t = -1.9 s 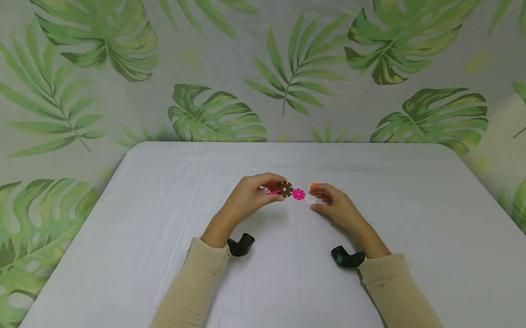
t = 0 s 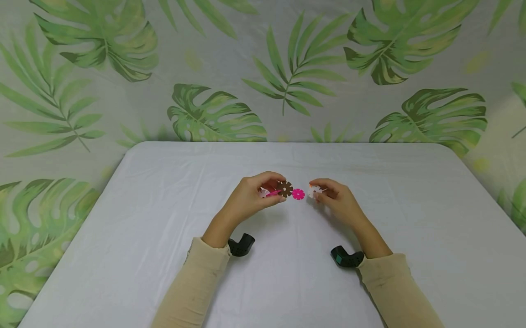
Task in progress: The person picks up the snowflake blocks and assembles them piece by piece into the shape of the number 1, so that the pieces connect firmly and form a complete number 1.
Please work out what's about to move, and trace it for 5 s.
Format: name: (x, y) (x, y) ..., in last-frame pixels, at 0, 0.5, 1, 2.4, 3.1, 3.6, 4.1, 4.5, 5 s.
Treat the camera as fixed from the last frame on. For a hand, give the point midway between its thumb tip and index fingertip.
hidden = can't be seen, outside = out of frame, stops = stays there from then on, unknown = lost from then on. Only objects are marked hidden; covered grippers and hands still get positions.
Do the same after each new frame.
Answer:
white snowflake block: (315, 191) (316, 185) (312, 185) (300, 190) stops
left hand: (288, 191) (290, 193) (291, 193) (293, 196) stops
right hand: (315, 189) (315, 185) (313, 185) (306, 192) stops

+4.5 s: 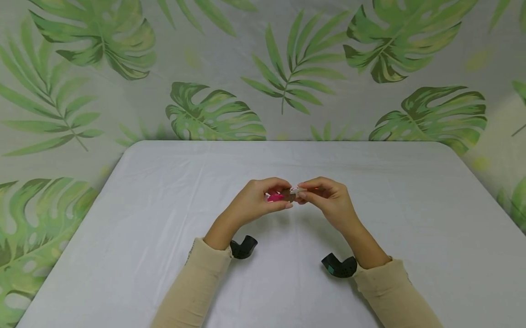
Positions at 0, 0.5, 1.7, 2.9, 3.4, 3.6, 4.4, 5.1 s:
multicolored snowflake block chain: (277, 197) (275, 197) (270, 196) (263, 190) stops
white snowflake block: (298, 192) (298, 191) (290, 194) (283, 187) stops
left hand: (295, 198) (294, 196) (294, 195) (286, 188) stops
right hand: (303, 192) (303, 190) (300, 193) (308, 182) (314, 182) (318, 183) stops

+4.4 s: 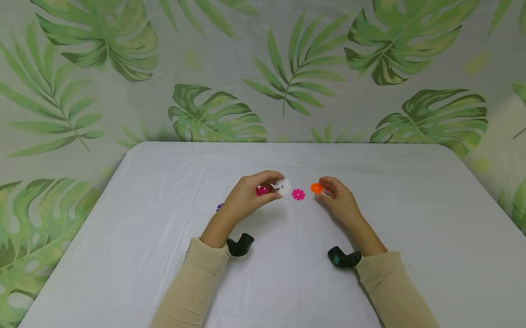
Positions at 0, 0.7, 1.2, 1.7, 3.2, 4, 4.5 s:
orange snowflake block: (316, 188) (317, 189) (320, 188) (320, 182) (304, 182) (298, 186) (298, 186)
right hand: (321, 187) (319, 187) (318, 187) (320, 181) (307, 180) (301, 187) (301, 188)

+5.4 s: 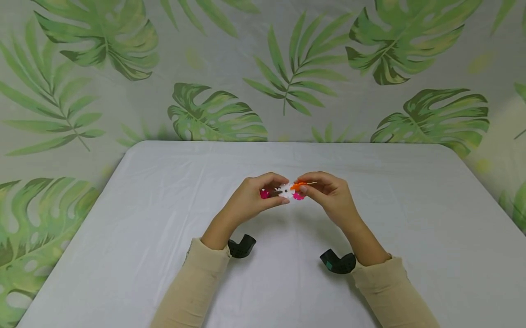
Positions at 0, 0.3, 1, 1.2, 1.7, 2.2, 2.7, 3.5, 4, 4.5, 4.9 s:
white snowflake block: (285, 191) (285, 191) (284, 189) (283, 190) (279, 192) (276, 191) (274, 190) stops
orange snowflake block: (298, 186) (297, 186) (297, 186) (296, 187) (291, 190) (288, 188) stops
right hand: (303, 187) (302, 188) (301, 185) (300, 185) (298, 187) (299, 186) (307, 178) (306, 189) (301, 195) (302, 196) (303, 199)

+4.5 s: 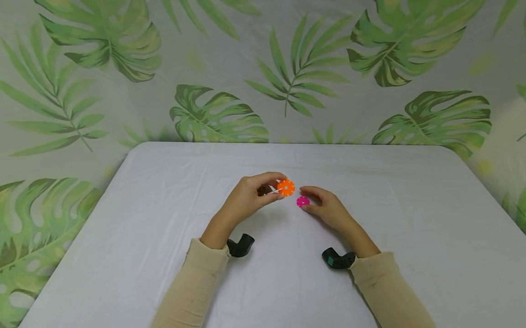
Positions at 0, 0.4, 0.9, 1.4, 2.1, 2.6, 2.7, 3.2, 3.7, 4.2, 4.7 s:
pink snowflake block: (302, 201) (303, 201) (303, 200) (305, 193) (312, 182) (311, 179) (310, 180) (307, 183) (304, 183) stops
right hand: (304, 198) (304, 200) (303, 200) (307, 191) (314, 181) (313, 179) (312, 179) (309, 183) (307, 184) stops

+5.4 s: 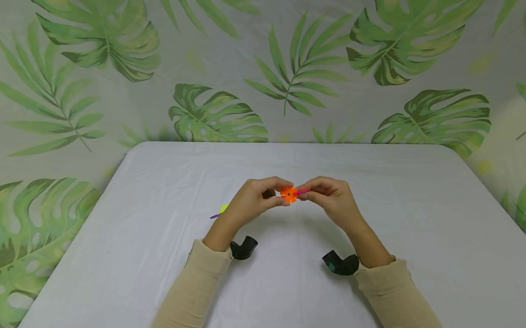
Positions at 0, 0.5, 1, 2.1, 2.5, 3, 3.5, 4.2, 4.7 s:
multicolored snowflake block chain: (267, 194) (268, 194) (271, 195) (280, 221) (295, 227) (303, 233) (300, 234) (298, 241) (297, 246)
white snowflake block: (278, 194) (278, 194) (282, 193) (296, 194) (302, 195) (305, 196) (303, 198) (298, 207) (296, 214)
orange snowflake block: (289, 194) (290, 192) (294, 189) (306, 185) (310, 185) (310, 184) (305, 187) (298, 197) (296, 204)
pink snowflake block: (302, 191) (303, 189) (308, 183) (313, 174) (315, 172) (311, 171) (305, 175) (298, 187) (296, 195)
left hand: (294, 195) (295, 195) (297, 190) (299, 196) (305, 197) (307, 195) (303, 196) (299, 205) (297, 212)
right hand: (305, 193) (305, 192) (308, 186) (319, 174) (321, 171) (318, 171) (312, 176) (305, 186) (302, 193)

